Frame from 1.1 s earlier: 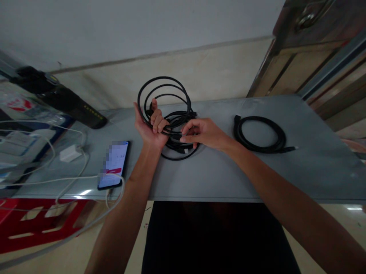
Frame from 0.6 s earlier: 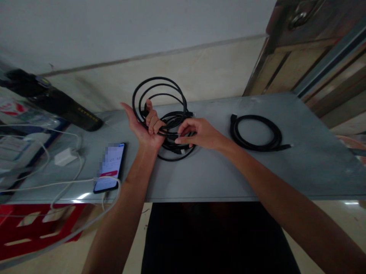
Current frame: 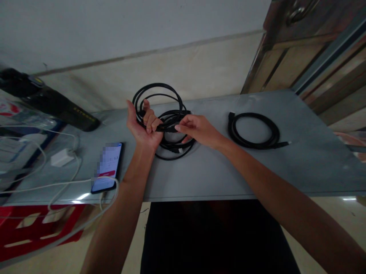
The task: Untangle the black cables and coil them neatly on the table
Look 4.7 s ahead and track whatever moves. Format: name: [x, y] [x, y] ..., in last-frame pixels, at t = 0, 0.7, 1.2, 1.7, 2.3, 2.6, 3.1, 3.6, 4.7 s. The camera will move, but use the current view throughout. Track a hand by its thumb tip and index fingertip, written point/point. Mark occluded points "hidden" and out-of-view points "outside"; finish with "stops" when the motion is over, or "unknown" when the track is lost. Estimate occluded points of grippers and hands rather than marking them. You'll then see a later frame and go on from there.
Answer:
black cable: [158, 109] [169, 106] [175, 108] [178, 108] [180, 108] [179, 110] [178, 111] [178, 110] [177, 114]
left hand: [128, 103]/[144, 103] [151, 102]/[157, 104] [159, 104]/[162, 105] [161, 103]/[162, 105] [159, 102]/[162, 106] stops
right hand: [173, 128]/[181, 130] [188, 106]/[190, 114] [198, 97]/[199, 110] [203, 96]/[202, 108] [207, 92]/[203, 107] [205, 94]/[201, 108] [203, 93]/[201, 108] [202, 91]/[201, 108] [198, 94]/[200, 110]

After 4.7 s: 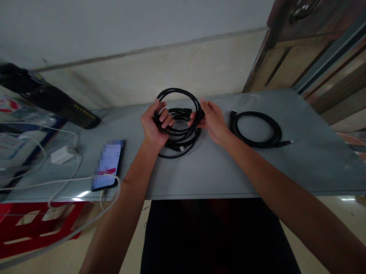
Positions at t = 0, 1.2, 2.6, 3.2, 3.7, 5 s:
black cable: [178, 111] [177, 112] [176, 121] [179, 122] [185, 126] [189, 127]
left hand: [158, 98]/[161, 105] [158, 97]/[161, 106] [165, 113]/[161, 106] [168, 115]/[167, 109] [179, 115]/[178, 108] [180, 113]/[180, 107]
right hand: [199, 91]/[201, 108] [198, 94]/[200, 109] [190, 108]/[188, 110] [190, 109]/[190, 112] [194, 112]/[193, 111] [195, 112]/[196, 109]

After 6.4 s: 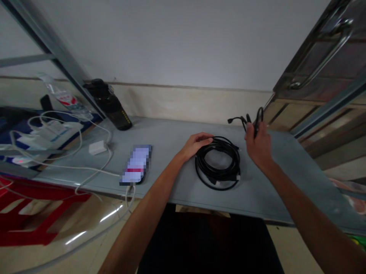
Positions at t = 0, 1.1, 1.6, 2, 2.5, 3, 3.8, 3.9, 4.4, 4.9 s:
black cable: [252, 125] [219, 129] [220, 125] [217, 125] [211, 127] [210, 128] [252, 121] [266, 114] [327, 85] [311, 97]
left hand: [214, 139]/[215, 137] [203, 129]/[206, 128] [197, 128]/[201, 127] [197, 126]/[200, 126] [195, 125]/[200, 127] [194, 125]/[200, 128] [182, 125]/[183, 122] [181, 124]/[182, 121] [180, 124]/[181, 121] [188, 122]/[192, 119]
right hand: [247, 126]/[247, 129] [213, 143]/[213, 146] [218, 136]/[216, 142] [218, 136]/[217, 142] [214, 140]/[213, 143] [216, 138]/[214, 142] outside/[354, 90] outside unknown

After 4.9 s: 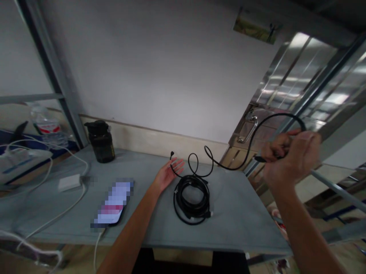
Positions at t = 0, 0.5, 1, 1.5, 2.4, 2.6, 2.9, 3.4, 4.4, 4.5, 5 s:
black cable: [232, 167] [184, 165] [182, 169] [189, 165] [250, 153] [247, 165] [243, 183] [202, 182] [211, 186] [212, 185] [203, 186]
left hand: [173, 162]/[176, 159] [173, 165]/[178, 162] [171, 165]/[176, 161] [172, 163]/[177, 161] [182, 169]/[186, 171] [181, 168]/[185, 171] [181, 168]/[186, 171] [188, 176]/[191, 175] [189, 191]/[194, 177] [188, 188]/[193, 177] [186, 179]/[187, 174]
right hand: [309, 130]/[293, 138] [189, 168]/[184, 167] [176, 177]/[173, 175] [181, 174]/[178, 174] [256, 153]/[245, 154] unknown

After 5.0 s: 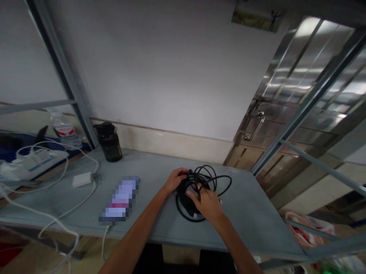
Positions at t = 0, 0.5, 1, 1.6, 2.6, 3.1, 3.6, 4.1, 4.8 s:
black cable: [206, 184] [200, 188] [196, 188] [195, 188] [197, 185] [197, 186] [196, 187] stops
left hand: [188, 177]/[190, 172] [194, 177]/[193, 170] [187, 182]/[191, 169] [188, 178]/[190, 168] [191, 172]/[189, 168] [192, 171]/[190, 168] [191, 171]/[191, 169] [190, 176]/[189, 168] [173, 160]/[177, 161]
right hand: [189, 192]/[194, 187] [179, 206]/[187, 198] [182, 204]/[188, 200] [182, 207]/[185, 198] [209, 179]/[211, 177] [211, 179]/[212, 179] [204, 188]/[206, 178] [207, 181]/[208, 180] [230, 176]/[223, 182]

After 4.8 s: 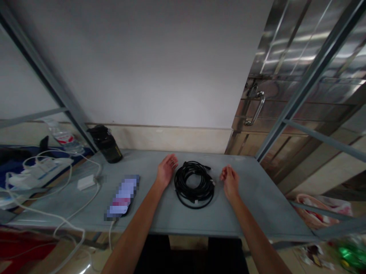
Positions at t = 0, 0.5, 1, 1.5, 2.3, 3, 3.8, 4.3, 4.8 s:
left hand: [170, 155]/[174, 155] [163, 156]/[169, 155] [164, 155]/[169, 155] [164, 155]/[169, 155] [164, 155]/[169, 155] [164, 155]/[169, 155] [175, 157]/[178, 158] [191, 170]/[190, 168] [190, 168]/[190, 167]
right hand: [229, 164]/[223, 172] [228, 165]/[223, 173] [227, 165]/[222, 173] [226, 165]/[222, 172] [225, 164]/[221, 173] [223, 165]/[220, 174] [205, 176]/[206, 177] [204, 178]/[206, 176] [189, 209]/[196, 189]

